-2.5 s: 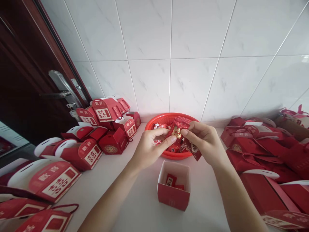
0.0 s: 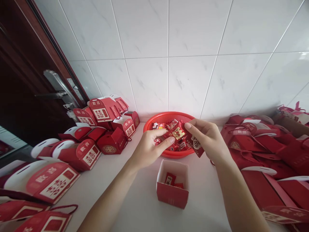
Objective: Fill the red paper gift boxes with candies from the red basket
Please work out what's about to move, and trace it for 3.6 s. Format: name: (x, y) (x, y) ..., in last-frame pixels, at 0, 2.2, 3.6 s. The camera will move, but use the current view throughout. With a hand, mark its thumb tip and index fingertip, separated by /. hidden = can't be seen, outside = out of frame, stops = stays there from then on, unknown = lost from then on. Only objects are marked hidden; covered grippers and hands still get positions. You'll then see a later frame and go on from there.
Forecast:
red and gold wrapped candy: (178, 133) hidden (171, 135)
dark red candy packet with white label: (196, 144) (184, 134) (184, 128)
left hand: (176, 138)/(179, 136) (178, 142)/(179, 150) (175, 138)/(174, 134)
right hand: (184, 122)/(186, 133) (184, 125)/(185, 124) (179, 130)/(178, 128)

